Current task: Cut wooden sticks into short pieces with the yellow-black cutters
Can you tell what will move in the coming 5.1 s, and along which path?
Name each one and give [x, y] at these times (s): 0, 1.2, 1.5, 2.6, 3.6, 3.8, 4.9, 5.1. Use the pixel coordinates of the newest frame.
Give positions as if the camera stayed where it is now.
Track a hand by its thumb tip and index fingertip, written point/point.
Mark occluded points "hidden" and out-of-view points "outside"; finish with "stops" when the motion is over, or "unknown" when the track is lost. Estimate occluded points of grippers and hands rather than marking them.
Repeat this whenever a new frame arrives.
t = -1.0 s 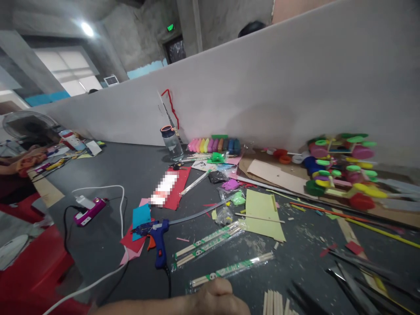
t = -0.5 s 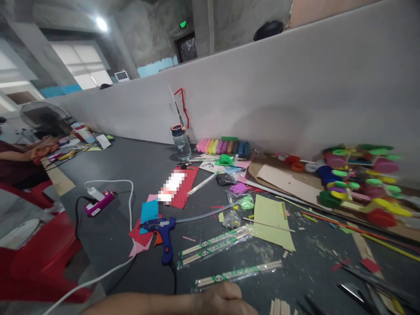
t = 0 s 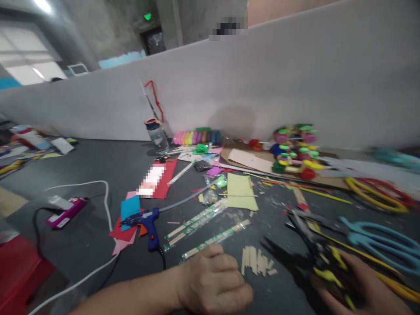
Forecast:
yellow-black cutters: [326, 262] [326, 267] [325, 268] [318, 270] [314, 268] stops
left hand: [249, 298]/[248, 293] [246, 280]/[253, 256] [248, 277]/[253, 256] [259, 282]/[258, 260] [262, 283]/[254, 254] [259, 282]/[253, 250] [259, 281]/[257, 256] [257, 283]/[257, 259]
right hand: [313, 270]/[319, 252] [320, 281]/[323, 253] [319, 282]/[321, 253] [317, 286]/[317, 255] stops

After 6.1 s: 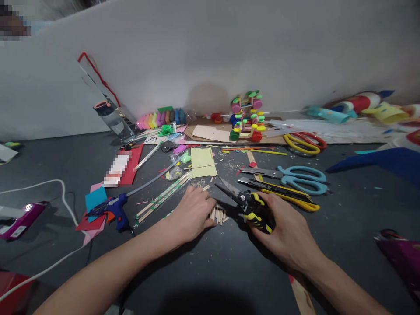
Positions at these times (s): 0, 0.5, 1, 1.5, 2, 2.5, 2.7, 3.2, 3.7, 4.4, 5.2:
yellow-black cutters: [252, 207] [251, 209] [251, 208] [250, 208] [258, 205] [265, 203] [265, 202] [259, 205] stops
three short wooden sticks: hidden hidden [214, 204] [215, 196] stops
pile of short wooden sticks: [220, 214] [220, 214] [220, 214] [220, 214] [220, 214] [224, 217] [228, 219] [226, 222] [225, 223] [214, 223] [214, 223]
left hand: [217, 224]/[212, 212] [215, 224]/[213, 210] [214, 222]/[212, 212] [217, 206]/[217, 195] [205, 209]/[206, 198] [228, 226]/[221, 216] [228, 226]/[227, 220] [214, 234]/[214, 222] [216, 234]/[219, 223] [208, 228]/[217, 221] [209, 224]/[215, 226]
right hand: [253, 218]/[252, 197] [252, 219]/[252, 197] [253, 219]/[252, 197] [253, 219]/[252, 197] [257, 215]/[260, 195] [259, 211]/[271, 201] [258, 212]/[273, 200] [249, 223]/[248, 213] [236, 226]/[239, 231] [214, 227]/[219, 219] [215, 226]/[217, 218]

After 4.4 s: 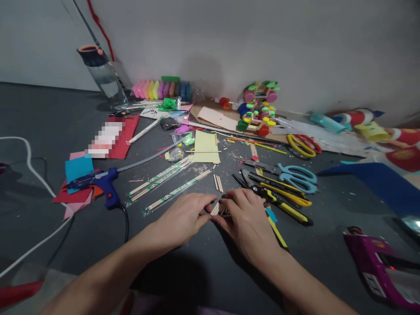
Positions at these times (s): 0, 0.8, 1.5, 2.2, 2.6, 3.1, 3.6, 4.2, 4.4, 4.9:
small bunch of short wooden sticks: [215, 208] [216, 208] [215, 210] [212, 210] [213, 210] [214, 208] [217, 212] [218, 215] [230, 195] [224, 184]
left hand: [211, 214]/[219, 208] [213, 211]/[217, 213] [213, 204]/[217, 200] [211, 203]/[217, 204] [213, 203]/[215, 202] [223, 205]/[216, 217] [227, 210]/[222, 219] [228, 210]/[219, 220] [225, 207]/[222, 213] [223, 213]/[225, 217]
right hand: [214, 212]/[220, 206] [216, 212]/[219, 205] [215, 212]/[215, 205] [213, 212]/[212, 204] [213, 212]/[214, 205] [212, 216]/[211, 199] [213, 217]/[214, 205] [215, 218]/[214, 207] [227, 199]/[224, 187] [223, 190]/[219, 179]

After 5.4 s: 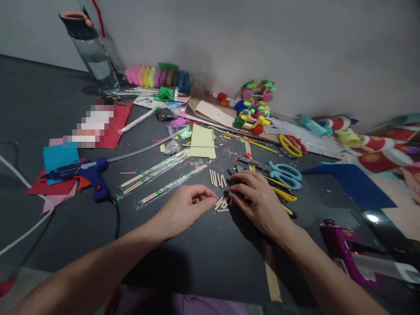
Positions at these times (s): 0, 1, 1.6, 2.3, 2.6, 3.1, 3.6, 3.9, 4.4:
pile of short wooden sticks: [222, 205] [219, 207] [221, 208] [213, 204] [214, 207] [219, 195] [220, 210] [219, 209] [221, 217]
left hand: [217, 199]/[218, 204] [216, 214]/[211, 206] [217, 210]/[212, 209] [209, 207]/[208, 207] [209, 207]/[210, 206] [223, 196]/[222, 204] [224, 199]/[215, 210] [227, 207]/[216, 214] [229, 214]/[222, 221]
right hand: [231, 192]/[229, 191] [223, 207]/[216, 204] [224, 211]/[223, 205] [219, 206]/[215, 210] [220, 207]/[217, 213] [221, 197]/[221, 204] [218, 221]/[214, 194] [217, 215]/[210, 199] [218, 226]/[209, 205]

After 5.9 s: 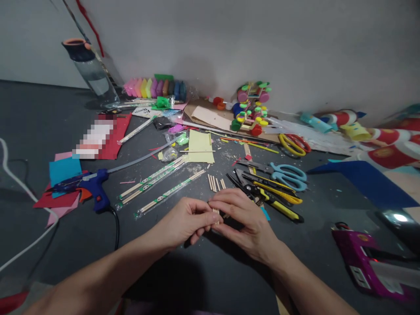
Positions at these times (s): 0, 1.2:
pile of short wooden sticks: [216, 216] [204, 177]
left hand: [223, 213]/[212, 226] [204, 185]/[203, 182]
right hand: [212, 224]/[206, 207] [247, 205]/[248, 213]

